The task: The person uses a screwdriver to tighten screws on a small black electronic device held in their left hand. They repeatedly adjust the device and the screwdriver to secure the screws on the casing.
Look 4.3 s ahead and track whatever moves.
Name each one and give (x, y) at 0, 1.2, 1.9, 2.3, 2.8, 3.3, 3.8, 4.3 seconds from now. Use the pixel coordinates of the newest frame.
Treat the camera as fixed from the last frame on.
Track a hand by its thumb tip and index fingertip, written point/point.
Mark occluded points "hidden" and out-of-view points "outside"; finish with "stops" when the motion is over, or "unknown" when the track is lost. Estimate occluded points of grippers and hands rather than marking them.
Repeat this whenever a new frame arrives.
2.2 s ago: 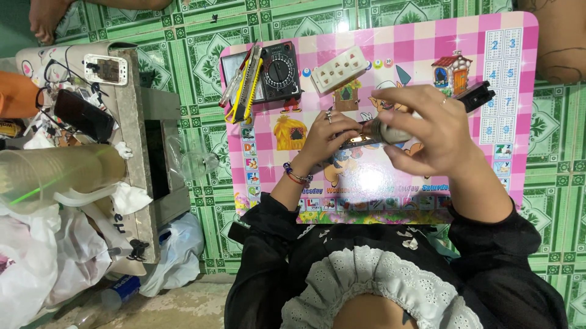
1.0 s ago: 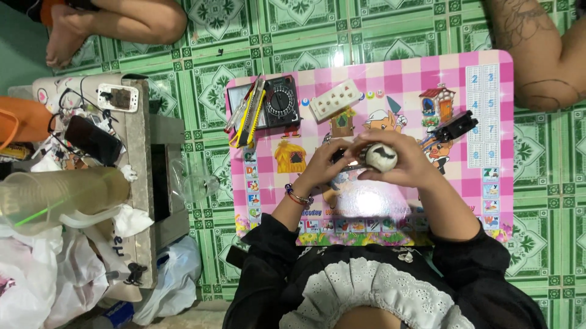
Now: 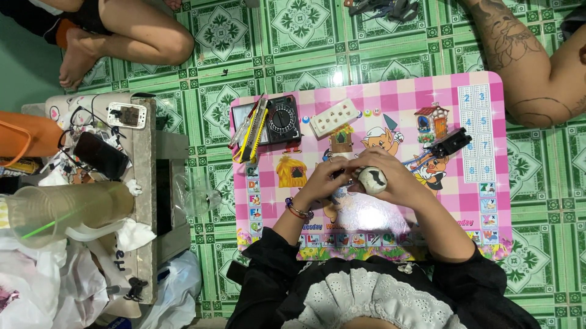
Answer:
red and white handled screwdriver: (369, 178) (367, 179) (364, 189) (374, 184) (450, 158) (445, 137) (436, 137) (434, 137)
left hand: (354, 177)/(356, 170) (353, 175)/(352, 168) (350, 193)/(347, 173) (350, 187)/(358, 165) (354, 188)/(358, 158) (353, 149)/(351, 144) (342, 141)/(341, 139) (341, 140)/(340, 139)
right hand: (353, 189)/(347, 164) (349, 187)/(349, 168) (354, 189)/(346, 173) (354, 188)/(354, 170) (432, 165)/(433, 143) (445, 140)/(446, 128) (444, 140)/(440, 129) (443, 141)/(437, 130)

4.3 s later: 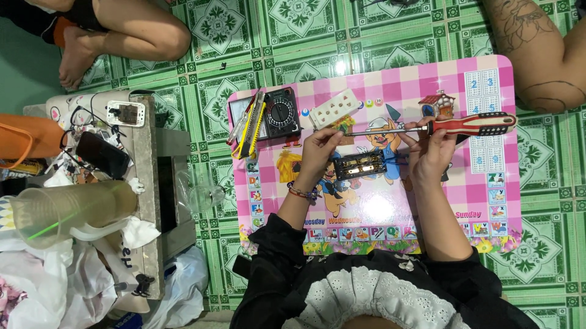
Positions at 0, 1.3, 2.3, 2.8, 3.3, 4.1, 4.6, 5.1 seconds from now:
red and white handled screwdriver: (438, 127) (438, 129) (436, 128) (438, 128) (437, 128) (473, 126) (443, 129) (443, 129)
right hand: (447, 131)/(441, 120) (447, 133)/(442, 120) (445, 132)/(442, 119) (447, 131)/(442, 119) (445, 131)/(440, 119) (486, 129)/(480, 115) (452, 131)/(446, 119) (453, 132)/(448, 119)

